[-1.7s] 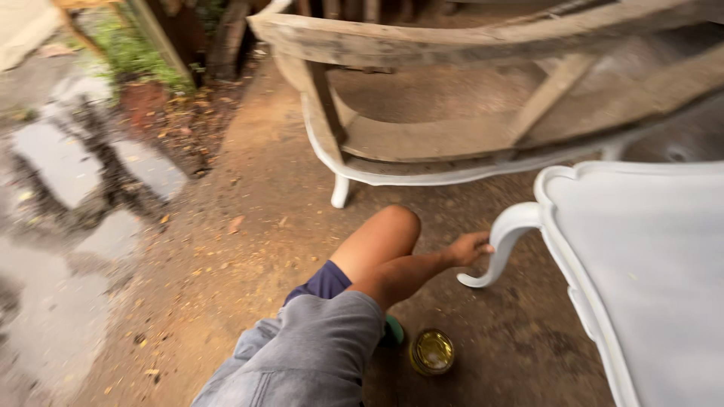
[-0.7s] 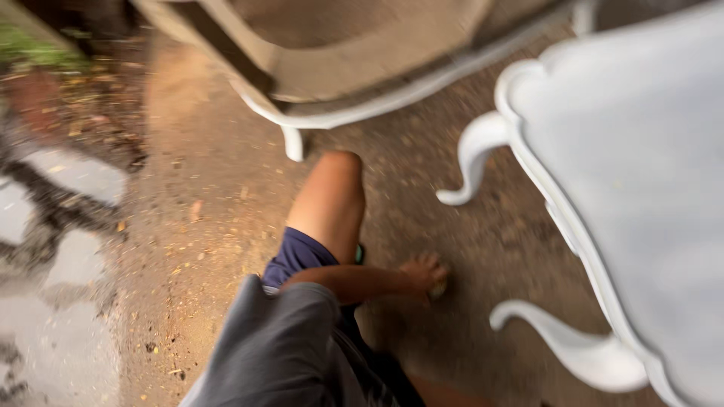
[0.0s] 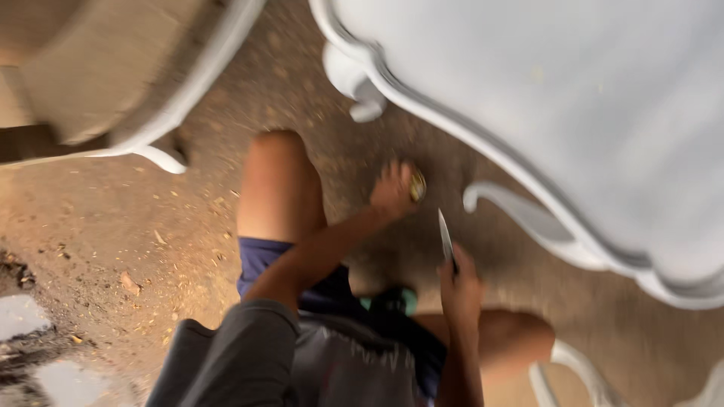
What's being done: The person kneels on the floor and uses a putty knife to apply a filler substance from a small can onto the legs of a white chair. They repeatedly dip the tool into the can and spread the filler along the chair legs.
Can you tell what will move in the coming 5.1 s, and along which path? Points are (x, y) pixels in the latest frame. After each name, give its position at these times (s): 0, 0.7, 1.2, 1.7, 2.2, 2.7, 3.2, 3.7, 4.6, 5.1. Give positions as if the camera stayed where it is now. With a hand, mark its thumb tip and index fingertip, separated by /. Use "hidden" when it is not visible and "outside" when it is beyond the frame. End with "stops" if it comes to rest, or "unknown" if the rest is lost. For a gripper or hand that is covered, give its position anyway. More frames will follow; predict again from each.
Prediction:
small yellow filler can: (414, 188) (414, 188) (411, 214) (410, 215) (421, 202) (418, 203) (414, 204) (415, 207) (420, 198) (420, 198)
round gold can lid: (415, 184) (377, 158) (379, 225) (392, 176) (384, 181) (384, 179) (384, 179) (385, 179) (424, 202) (428, 201)
dark-handled putty knife: (448, 245) (438, 252) (438, 247) (432, 258) (427, 224) (424, 201) (421, 197) (421, 195) (496, 325) (539, 325)
left hand: (420, 208)/(411, 160) (403, 169)/(366, 139) (398, 204)/(368, 214) (416, 192)/(392, 151) (413, 186)/(379, 160) (414, 186)/(379, 159) (413, 187)/(378, 155) (413, 188)/(376, 156) (427, 235)/(451, 193) (428, 229)/(449, 191)
right hand: (446, 261)/(455, 244) (439, 264)/(440, 249) (441, 260)/(447, 251) (431, 261)/(436, 254) (429, 226)/(432, 216) (420, 183)/(423, 172) (421, 188)/(422, 179) (427, 187)/(427, 181) (484, 346)/(495, 333) (512, 335)/(528, 327)

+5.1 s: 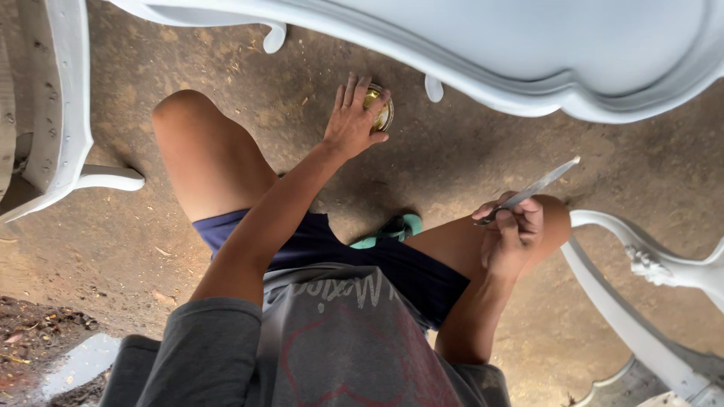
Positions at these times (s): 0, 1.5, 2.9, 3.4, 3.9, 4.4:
dark-handled putty knife: (527, 192) (619, 61) outside outside outside outside
white table with curved legs: (520, 40) outside outside outside outside outside
left hand: (390, 138)/(393, 85) outside outside outside outside outside
right hand: (503, 213)/(515, 199) (557, 60)/(593, 34) outside outside outside outside

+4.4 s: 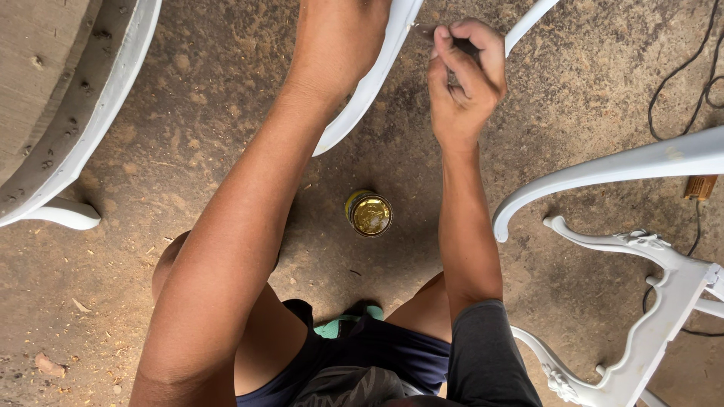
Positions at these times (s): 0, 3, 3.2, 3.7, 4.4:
dark-handled putty knife: (450, 42) (536, 179) (555, 180) (416, 132) (405, 103)
white table with curved legs: (385, 51) (384, 63) (404, 79) (432, 50) (425, 44)
left hand: outside (398, 9)/(392, 2) (441, 41)/(427, 20) outside outside
right hand: (443, 47)/(437, 33) (542, 191)/(545, 179) (555, 188)/(564, 179) (407, 132)/(428, 111) (391, 110)/(418, 86)

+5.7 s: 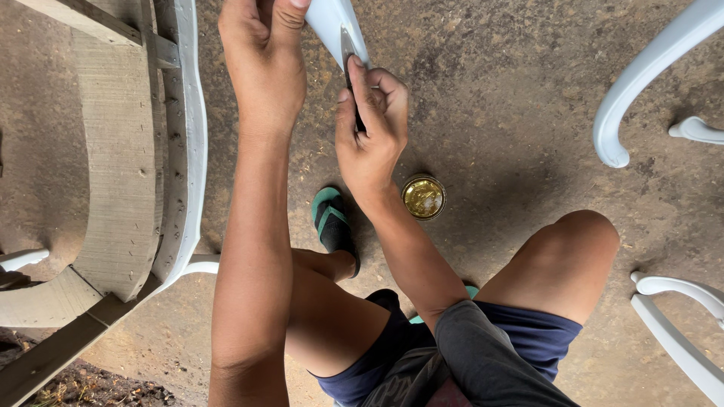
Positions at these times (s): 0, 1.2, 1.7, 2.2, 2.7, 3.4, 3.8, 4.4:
dark-handled putty knife: (353, 81) (353, 70) (357, 62) (360, 75) (365, 64) (367, 64) (363, 62) (359, 62)
left hand: outside outside outside outside outside outside/(309, 7) outside/(305, 11) outside/(304, 12)
right hand: (345, 93)/(353, 61) (344, 87)/(351, 54) (358, 87)/(356, 54) (363, 95)/(356, 61) (369, 85)/(365, 54) (367, 85)/(366, 54) stops

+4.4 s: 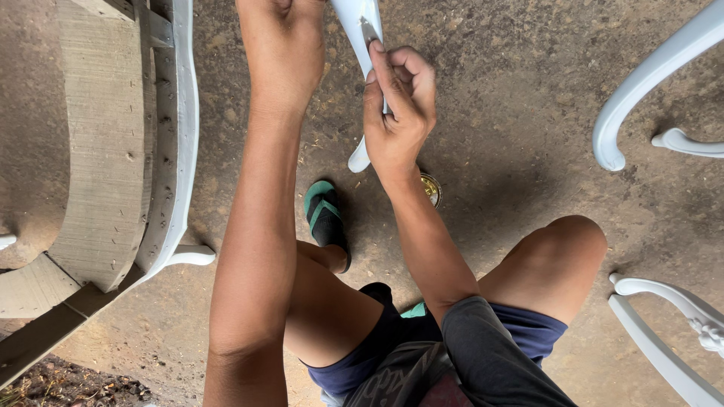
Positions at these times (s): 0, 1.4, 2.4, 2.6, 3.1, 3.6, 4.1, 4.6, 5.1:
dark-handled putty knife: (374, 54) (401, 24) outside outside outside outside outside (457, 80) (484, 97)
white table with curved legs: (358, 23) (360, 22) (355, 18) (355, 21) (353, 25) (354, 28) (355, 25) outside outside
right hand: (374, 77)/(375, 47) (414, 45)/(407, 12) outside (407, 9)/outside (419, 8)/outside (419, 9)/outside outside (460, 88)/(461, 74) (482, 107)/(484, 89)

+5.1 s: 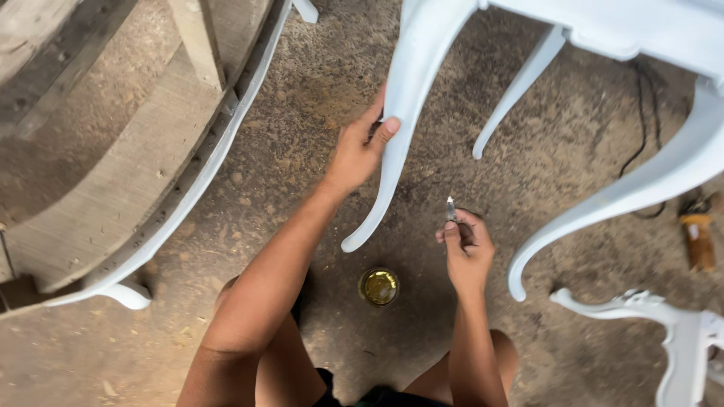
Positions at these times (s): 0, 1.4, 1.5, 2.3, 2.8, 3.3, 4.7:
dark-handled putty knife: (452, 217) (452, 76) (446, 75) (472, 69) (471, 72) (476, 75) (465, 76)
white table with curved legs: (543, 17) outside outside outside outside outside outside
left hand: (402, 124)/(387, 82) (417, 124)/(400, 108) (419, 124)/(403, 109) (421, 122)/(402, 102) stops
right hand: (450, 223)/(453, 212) (457, 95)/(428, 76) (452, 95)/(422, 77) (471, 85)/(433, 70) (468, 85)/(434, 74) (481, 90)/(441, 77) (477, 102)/(433, 82)

